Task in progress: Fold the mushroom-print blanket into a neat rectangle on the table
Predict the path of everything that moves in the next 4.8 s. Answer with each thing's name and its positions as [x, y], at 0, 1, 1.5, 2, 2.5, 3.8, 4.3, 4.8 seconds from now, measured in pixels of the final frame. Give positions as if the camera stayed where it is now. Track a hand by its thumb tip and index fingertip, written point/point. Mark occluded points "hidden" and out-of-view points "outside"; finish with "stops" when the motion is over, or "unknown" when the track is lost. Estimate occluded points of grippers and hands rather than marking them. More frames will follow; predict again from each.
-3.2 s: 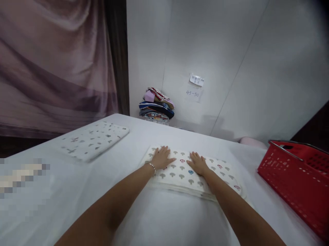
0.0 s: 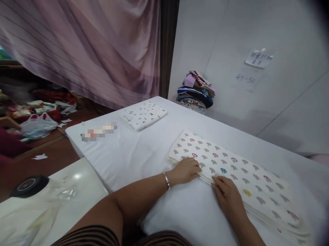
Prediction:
left hand: [200, 177]/[200, 174] [170, 158]/[171, 154] [171, 158]/[170, 163] [171, 157]/[169, 163] [170, 154]/[170, 161] unknown
right hand: [214, 186]/[211, 179] [209, 180]/[206, 173] [174, 155]/[173, 157] [176, 154]/[174, 158] [174, 158]/[173, 158] [173, 159]/[170, 156] [175, 157]/[172, 155] [176, 157]/[172, 155]

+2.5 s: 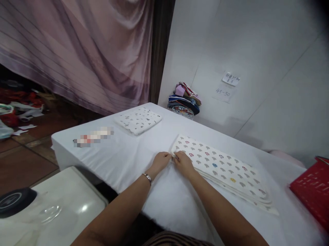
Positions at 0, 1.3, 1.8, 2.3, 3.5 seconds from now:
right hand: [174, 158]/[173, 158] [172, 160]/[169, 157] [175, 157]/[171, 156] [175, 157]/[171, 156] [176, 156]/[176, 151]

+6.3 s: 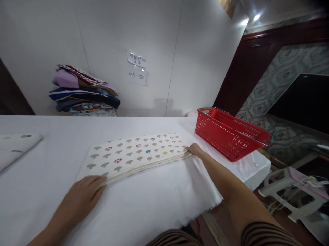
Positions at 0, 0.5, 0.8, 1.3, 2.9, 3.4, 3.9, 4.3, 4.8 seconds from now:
right hand: [186, 148]/[189, 151] [186, 149]/[190, 150] [189, 151]/[191, 152] [188, 151]/[188, 151] [158, 151]/[157, 145] [150, 146]/[151, 140] [162, 140]/[164, 135] [169, 140]/[171, 136] [166, 150]/[166, 144]

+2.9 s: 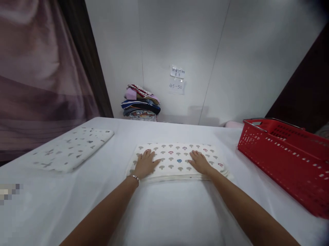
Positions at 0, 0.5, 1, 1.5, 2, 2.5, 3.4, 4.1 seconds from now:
right hand: [189, 160]/[189, 154] [182, 153]/[183, 147] [194, 149]/[197, 144] [202, 150]/[204, 147] [198, 162]/[199, 155] [187, 171]/[182, 169] [182, 173]/[177, 172] [183, 175]/[177, 173]

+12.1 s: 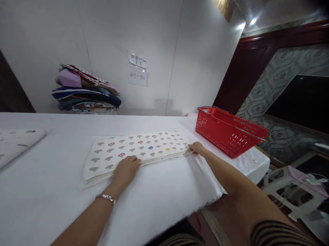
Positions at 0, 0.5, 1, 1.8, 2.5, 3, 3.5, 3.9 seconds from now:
right hand: [188, 145]/[190, 150] [187, 147]/[190, 149] [187, 147]/[189, 147] [168, 145]/[167, 140] [146, 142]/[148, 135] [130, 145]/[132, 137] [118, 150]/[120, 141] [133, 143]/[134, 135]

